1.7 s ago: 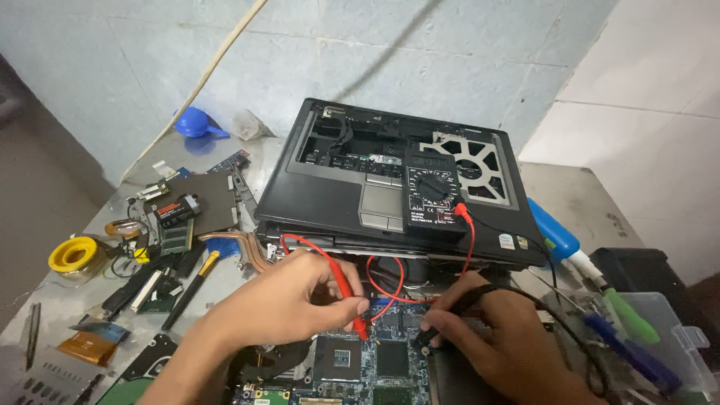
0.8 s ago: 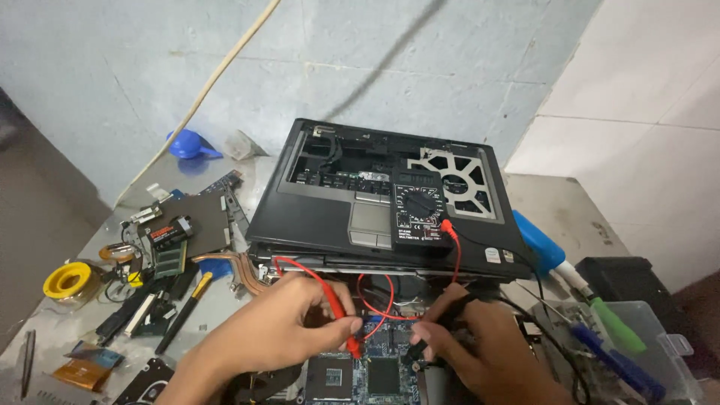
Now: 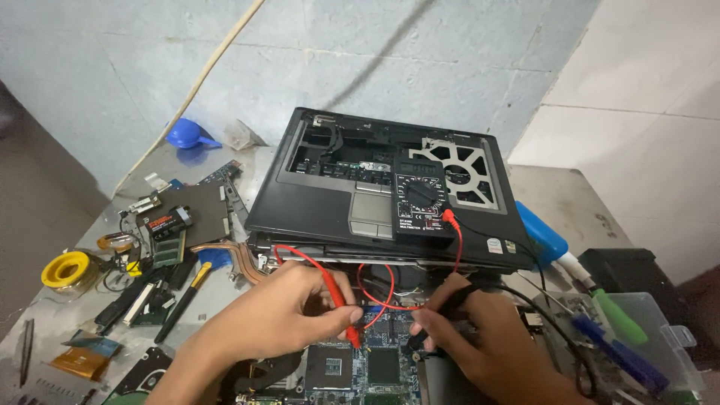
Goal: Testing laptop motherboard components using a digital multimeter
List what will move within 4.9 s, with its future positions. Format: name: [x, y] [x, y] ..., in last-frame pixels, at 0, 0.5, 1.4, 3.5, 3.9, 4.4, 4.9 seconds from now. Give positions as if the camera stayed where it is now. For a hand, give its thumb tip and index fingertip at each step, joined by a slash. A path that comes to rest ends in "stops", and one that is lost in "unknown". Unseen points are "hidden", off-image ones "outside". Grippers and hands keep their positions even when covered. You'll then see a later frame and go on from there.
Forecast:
red multimeter probe: [339, 299] [338, 302] [341, 304] [282, 297] [333, 301] [344, 302] [343, 302]
left hand: [359, 312]/[342, 330] [358, 314]/[343, 330] [361, 314]/[340, 335] [319, 317]/[305, 337] [358, 311]/[343, 340] [362, 314]/[342, 337] [361, 314]/[343, 333]
right hand: [420, 312]/[426, 324] [424, 306]/[427, 325] [425, 311]/[430, 324] [367, 188]/[356, 196] [437, 300]/[441, 307] [435, 307]/[441, 318] [431, 315]/[438, 324]

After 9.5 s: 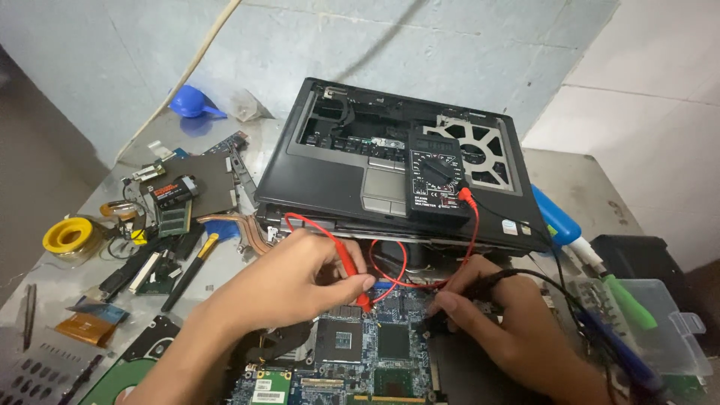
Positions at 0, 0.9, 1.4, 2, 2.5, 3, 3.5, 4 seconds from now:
black multimeter probe: [459, 300] [463, 298] [460, 300] [463, 297] [461, 303] [459, 303] [458, 301] [518, 305]
right hand: [442, 295]/[441, 309] [440, 296]/[440, 314] [442, 296]/[437, 313] [442, 293]/[440, 308] [438, 295]/[444, 314] [436, 298]/[440, 317] [435, 302]/[444, 312] [475, 286]/[466, 281]

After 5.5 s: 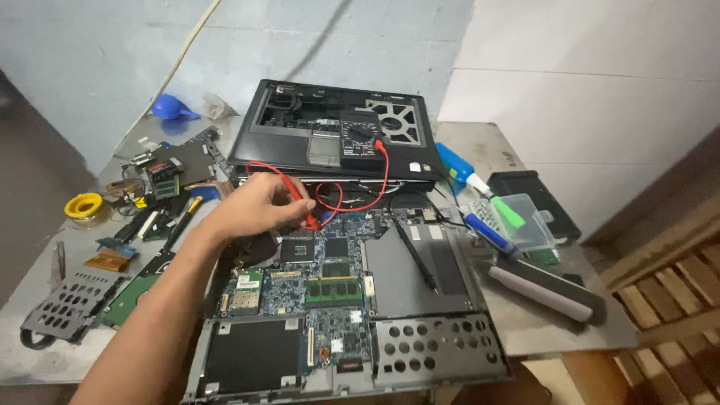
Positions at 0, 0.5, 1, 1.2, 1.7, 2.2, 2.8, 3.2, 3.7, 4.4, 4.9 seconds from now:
red multimeter probe: [296, 196] [301, 203] [303, 201] [303, 201] [307, 197] [305, 199] [308, 204] stops
black multimeter probe: [415, 254] [415, 254] [415, 254] [412, 243] [371, 160] [369, 186] [366, 190] stops
left hand: [313, 204]/[302, 220] [316, 208]/[312, 222] [322, 211]/[316, 221] [319, 210]/[311, 224] [327, 202]/[321, 215] [327, 206]/[323, 216] [330, 211]/[326, 218] stops

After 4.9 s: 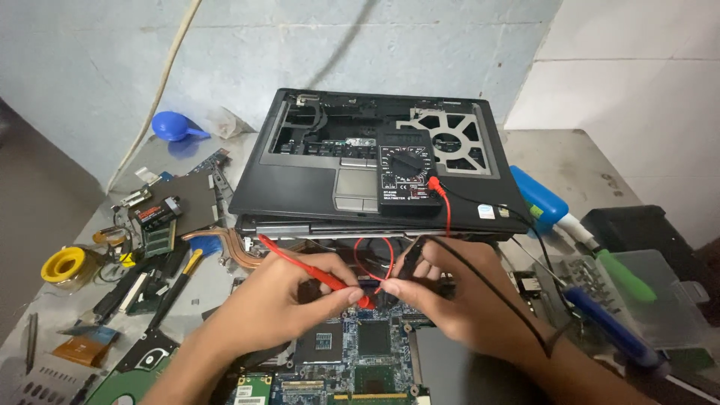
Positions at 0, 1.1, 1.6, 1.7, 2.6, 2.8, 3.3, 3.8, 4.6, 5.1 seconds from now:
black multimeter probe: [405, 270] [409, 265] [408, 267] [407, 267] [406, 263] [408, 259] [413, 260] [416, 260] stops
right hand: [388, 285]/[421, 290] [393, 281]/[405, 280] [391, 283]/[430, 288] [389, 284]/[429, 288] [389, 273]/[420, 279] [393, 272]/[435, 273] [398, 273]/[407, 274] [401, 277]/[410, 273] stops

